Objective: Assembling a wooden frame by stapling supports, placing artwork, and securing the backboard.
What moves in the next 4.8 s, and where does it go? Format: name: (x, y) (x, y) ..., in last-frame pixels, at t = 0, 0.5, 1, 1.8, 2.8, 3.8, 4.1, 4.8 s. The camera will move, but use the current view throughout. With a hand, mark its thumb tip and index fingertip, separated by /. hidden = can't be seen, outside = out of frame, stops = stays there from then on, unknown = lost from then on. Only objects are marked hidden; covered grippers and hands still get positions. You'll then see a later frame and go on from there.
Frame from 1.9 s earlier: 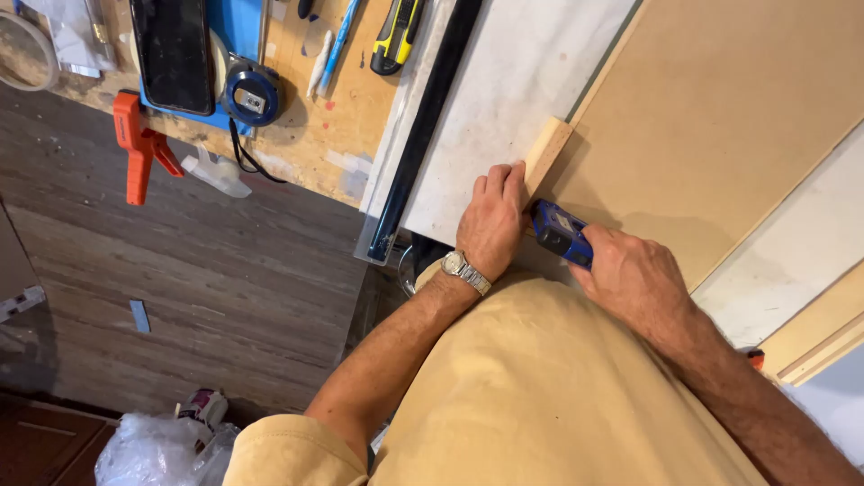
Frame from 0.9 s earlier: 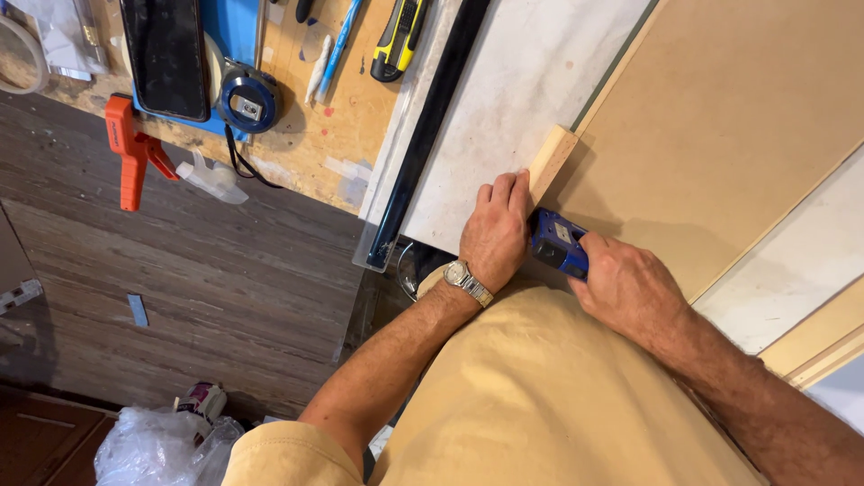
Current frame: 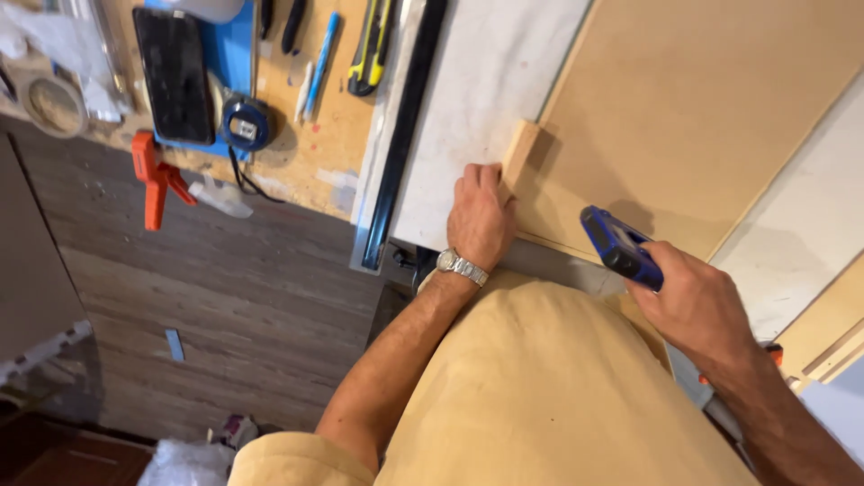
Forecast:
blue point driver (staple gun): (621, 248) (641, 212) (739, 266) (649, 231) (625, 217) (598, 139) (586, 139) (604, 146)
wooden support block: (514, 169) (484, 183) (841, 161) (796, 209) (560, 60) (544, 41) (537, 39) (531, 36)
left hand: (514, 204)/(502, 171) (503, 180)/(478, 165) (796, 234)/(782, 191) (661, 247)/(668, 237) (666, 230)/(636, 223) (554, 135)/(514, 75) (549, 137)/(514, 77) (497, 167)/(502, 88)
right hand: (635, 283)/(646, 250) (641, 239)/(656, 223) (792, 247)/(807, 216) (728, 250)/(788, 248) unknown

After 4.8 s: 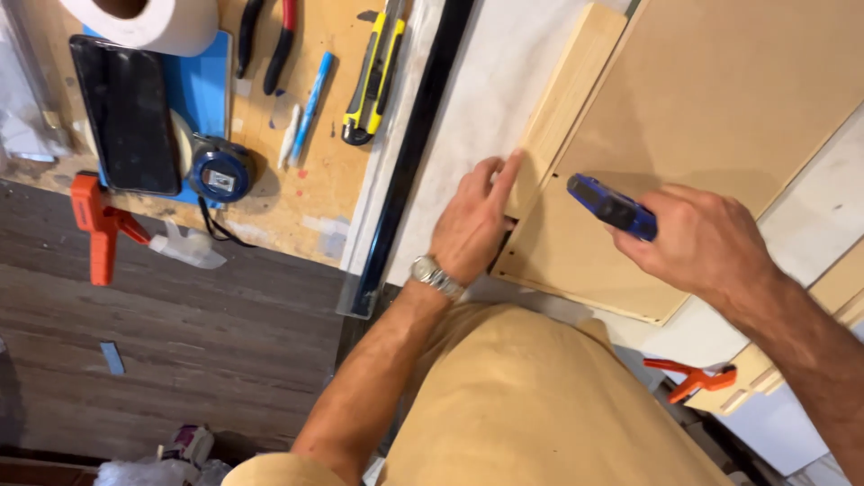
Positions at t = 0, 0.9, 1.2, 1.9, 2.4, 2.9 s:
blue point driver (staple gun): (614, 208) (686, 62) (682, 53) (669, 61) (672, 148) (799, 207)
wooden support block: (563, 111) (635, 6) outside outside outside outside
left hand: (502, 215)/(515, 144) (611, 62)/outside (619, 58)/outside (610, 72)/outside (587, 79)/(569, 22) (830, 277)/(810, 185)
right hand: (623, 226)/(647, 218) (684, 83)/(715, 73) (681, 77)/(717, 78) (668, 82)/(729, 84) (662, 169)/(682, 175) (847, 240)/(833, 199)

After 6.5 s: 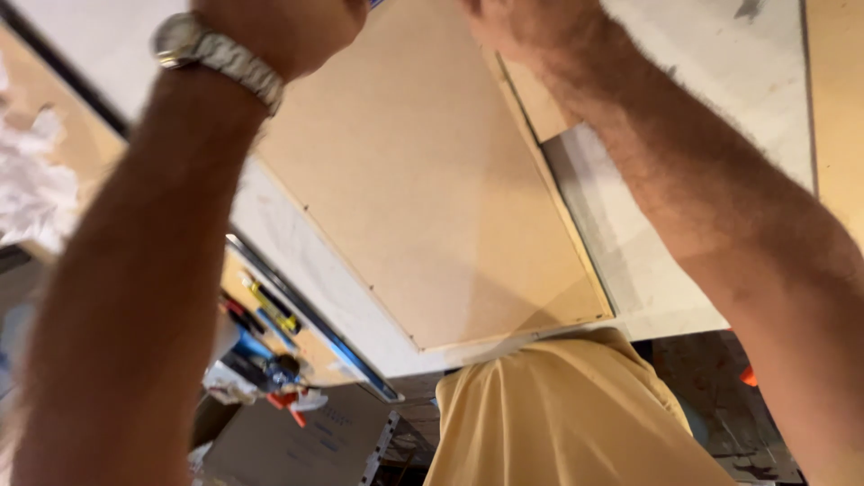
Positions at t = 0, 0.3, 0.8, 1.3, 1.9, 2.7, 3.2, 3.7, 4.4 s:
blue point driver (staple gun): hidden (378, 15) (522, 335) (565, 333) (567, 332) (581, 338) (566, 337) (533, 334) (521, 340)
wooden support block: hidden hidden (593, 203) (598, 218) (599, 221) (597, 226) (594, 227) (594, 227) (666, 191)

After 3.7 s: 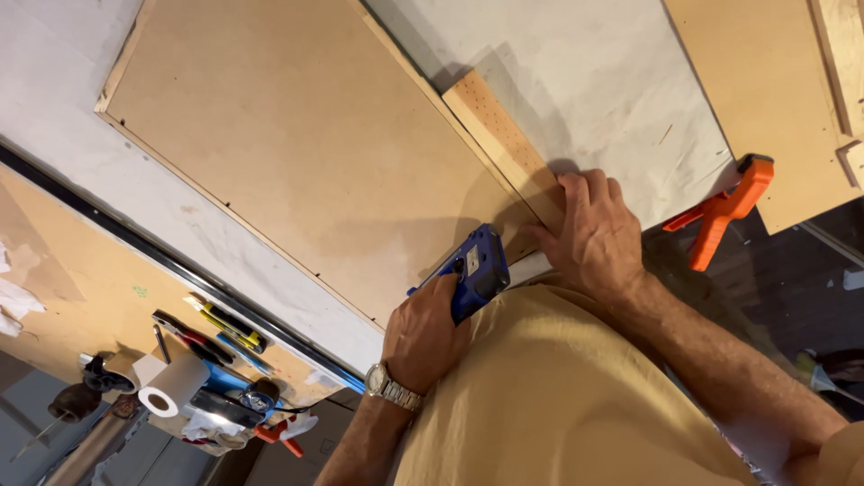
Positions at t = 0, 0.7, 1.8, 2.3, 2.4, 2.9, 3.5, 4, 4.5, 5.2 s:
blue point driver (staple gun): (475, 273) (466, 285) (470, 285) (467, 286) (468, 285) (496, 278) (505, 264) stops
wooden support block: (505, 151) (560, 98) (592, 96) (592, 96) (592, 96) (572, 81) (556, 125) (533, 186) (528, 183) (525, 181)
left hand: (460, 315)/(456, 280) (451, 325)/(451, 292) (459, 324)/(453, 291) (460, 323)/(450, 292) (464, 319)/(451, 293) (483, 313)/(478, 298) (496, 299)/(484, 274) stops
right hand: (532, 236)/(563, 181) (613, 192)/(638, 148) (532, 225)/(544, 215) (603, 222)/(618, 220) (653, 272)/(646, 263) (577, 146)/(622, 80) (570, 185)/(589, 111) (559, 246)/(558, 178) (545, 242)/(561, 176) (546, 233)/(554, 174)

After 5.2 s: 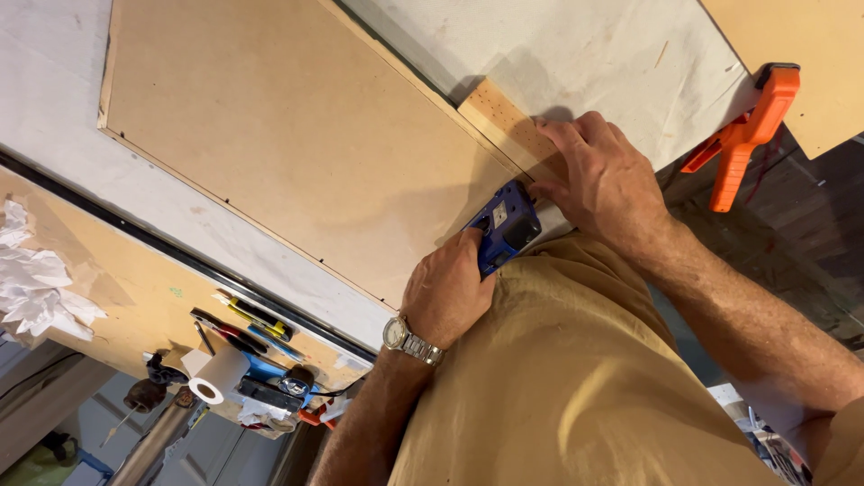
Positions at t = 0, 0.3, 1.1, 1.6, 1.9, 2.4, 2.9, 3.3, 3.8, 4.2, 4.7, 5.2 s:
blue point driver (staple gun): (505, 227) (504, 226) (507, 229) (510, 229) (511, 229) (514, 230) (517, 230) (515, 234) (512, 241) (433, 218) (421, 176) (429, 167)
wooden support block: (521, 140) (521, 139) (520, 141) (521, 142) (520, 141) (519, 146) (520, 145) (522, 150) (525, 150) (527, 138) (491, 94) (466, 77)
left hand: (485, 268)/(478, 240) (485, 268)/(478, 238) (489, 269)/(481, 241) (492, 269)/(484, 244) (493, 270)/(485, 242) (500, 275)/(491, 256) (506, 270)/(493, 261) (514, 279)/(489, 265) (504, 284)/(493, 253) (431, 256)/(424, 235) (400, 218)/(403, 198) (400, 215)/(409, 188)
right hand: (541, 191)/(541, 127) (543, 192)/(540, 125) (551, 194)/(539, 126) (549, 196)/(540, 123) (553, 196)/(539, 120) (548, 199)/(537, 119) (544, 204)/(536, 121) (550, 206)/(536, 124) (551, 206)/(542, 127) (517, 138)/(512, 91) (482, 134)/(489, 56) (462, 125)/(472, 53)

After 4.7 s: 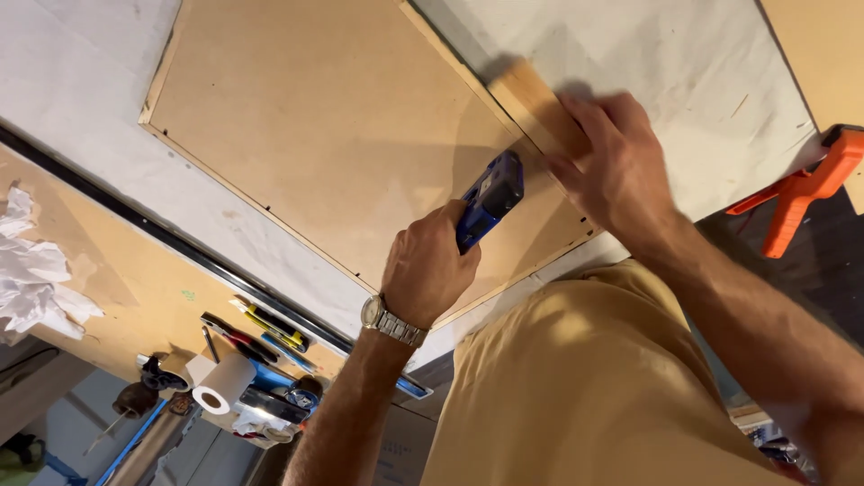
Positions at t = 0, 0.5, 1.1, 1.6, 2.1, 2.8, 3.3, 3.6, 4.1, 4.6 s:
blue point driver (staple gun): (487, 203) (499, 195) (504, 194) (509, 194) (512, 197) (477, 208) (391, 113) (387, 99) (395, 98) (394, 100)
wooden support block: (551, 124) (531, 102) (528, 101) (527, 98) (526, 100) (530, 104) outside outside stops
left hand: (463, 244)/(466, 223) (467, 241)/(474, 214) (474, 237)/(475, 222) (479, 230)/(478, 221) (488, 240)/(479, 217) (463, 251)/(466, 226) (383, 153)/(376, 142) (367, 140)/(368, 130) (370, 150)/(371, 127) (370, 151)/(370, 130)
right hand: (550, 166)/(571, 92) (534, 156)/(557, 88) (534, 148)/(556, 87) (537, 145)/(558, 81) (547, 152)/(552, 87) (553, 153)/(567, 90) (443, 22)/outside (438, 40)/outside (428, 38)/outside (430, 49)/outside

